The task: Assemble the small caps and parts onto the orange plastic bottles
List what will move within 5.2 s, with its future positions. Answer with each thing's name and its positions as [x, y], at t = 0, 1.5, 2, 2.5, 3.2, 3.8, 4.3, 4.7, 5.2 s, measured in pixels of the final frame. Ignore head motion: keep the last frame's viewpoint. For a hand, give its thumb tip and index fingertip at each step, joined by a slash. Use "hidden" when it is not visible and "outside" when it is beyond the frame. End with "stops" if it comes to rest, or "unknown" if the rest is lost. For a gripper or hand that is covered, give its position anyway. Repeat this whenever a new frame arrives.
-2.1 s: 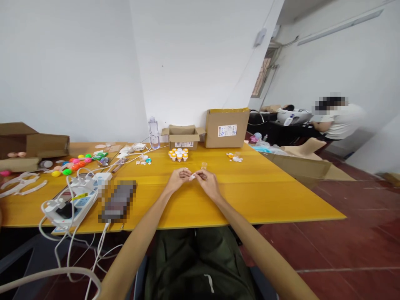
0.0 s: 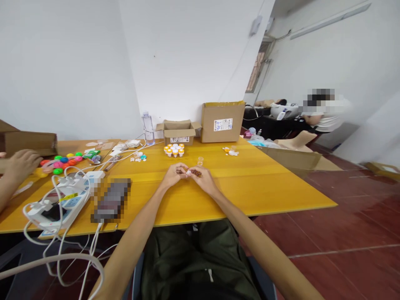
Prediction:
white plastic cap: [188, 172] [188, 173] [188, 171] [172, 159] [173, 161] [182, 164] [187, 168] stops
small white plastic insert: hidden hidden hidden [181, 163] [181, 168] [187, 169] [189, 168] [189, 168] hidden
left hand: [191, 177]/[187, 170] [191, 177]/[188, 171] [190, 175]/[186, 169] [174, 162]/[171, 160] [175, 164]/[172, 161] [185, 171]/[181, 164] [190, 175]/[185, 168] stops
right hand: [186, 173]/[185, 175] [187, 172]/[186, 177] [188, 171]/[185, 173] [185, 172]/[181, 166] [182, 171]/[179, 173] [188, 170]/[183, 170] stops

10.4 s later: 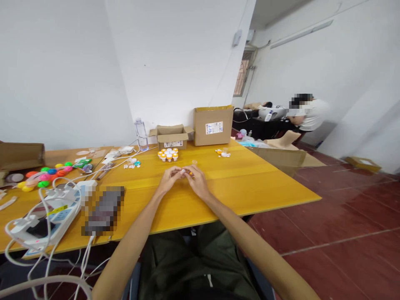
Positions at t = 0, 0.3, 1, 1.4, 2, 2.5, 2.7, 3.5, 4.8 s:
left hand: [185, 172]/[184, 173] [184, 171]/[183, 172] [183, 171]/[183, 169] [183, 172]/[183, 169] [185, 174]/[184, 171] [186, 174]/[184, 170] [186, 175]/[183, 171] [182, 175]/[180, 173] [172, 173]/[168, 181]
right hand: [183, 172]/[179, 172] [182, 172]/[179, 170] [183, 170]/[183, 177] [183, 169]/[184, 178] [184, 168]/[186, 178] [184, 168]/[187, 178] [184, 168]/[186, 178] [183, 169]/[186, 178] [187, 169]/[186, 169]

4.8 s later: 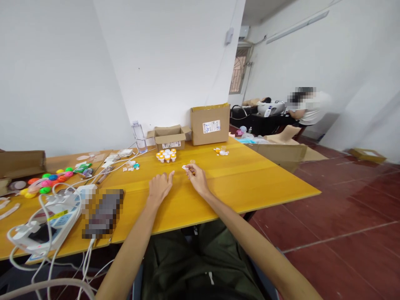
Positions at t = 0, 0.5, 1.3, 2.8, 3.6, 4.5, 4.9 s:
white plastic cap: [185, 167] [185, 168] [183, 172] [182, 176] [182, 174] stops
small white plastic insert: hidden hidden [175, 171] [180, 178] hidden hidden hidden
left hand: [171, 174]/[167, 182] [174, 179]/[173, 178] [180, 173]/[180, 168] [188, 180]/[184, 185] [186, 178]/[185, 183] [185, 173]/[181, 179] [184, 173]/[182, 179]

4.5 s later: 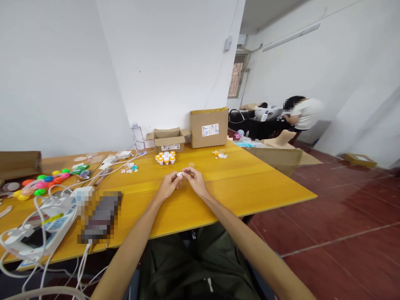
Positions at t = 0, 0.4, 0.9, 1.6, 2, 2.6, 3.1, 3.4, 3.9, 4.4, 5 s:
white plastic cap: [180, 175] [180, 174] [180, 175] [180, 174] [180, 174] [180, 176] [183, 178] [198, 171] [198, 171] [194, 172] [187, 169]
left hand: [184, 176]/[181, 181] [183, 176]/[181, 181] [182, 177]/[181, 182] [182, 172]/[181, 183] [180, 170]/[181, 184] [181, 172]/[178, 180] [182, 174]/[180, 179] [181, 178]/[180, 176] [187, 182]/[181, 172] [189, 181]/[187, 178] [182, 182]/[181, 180]
right hand: [181, 174]/[180, 173] [180, 173]/[179, 174] [181, 173]/[180, 176] [181, 172]/[178, 177] [180, 172]/[177, 177] [180, 174]/[180, 180] [180, 179]/[179, 178] [196, 171]/[195, 171] [194, 171]/[196, 171] [190, 173]/[192, 173] [183, 170]/[184, 170]

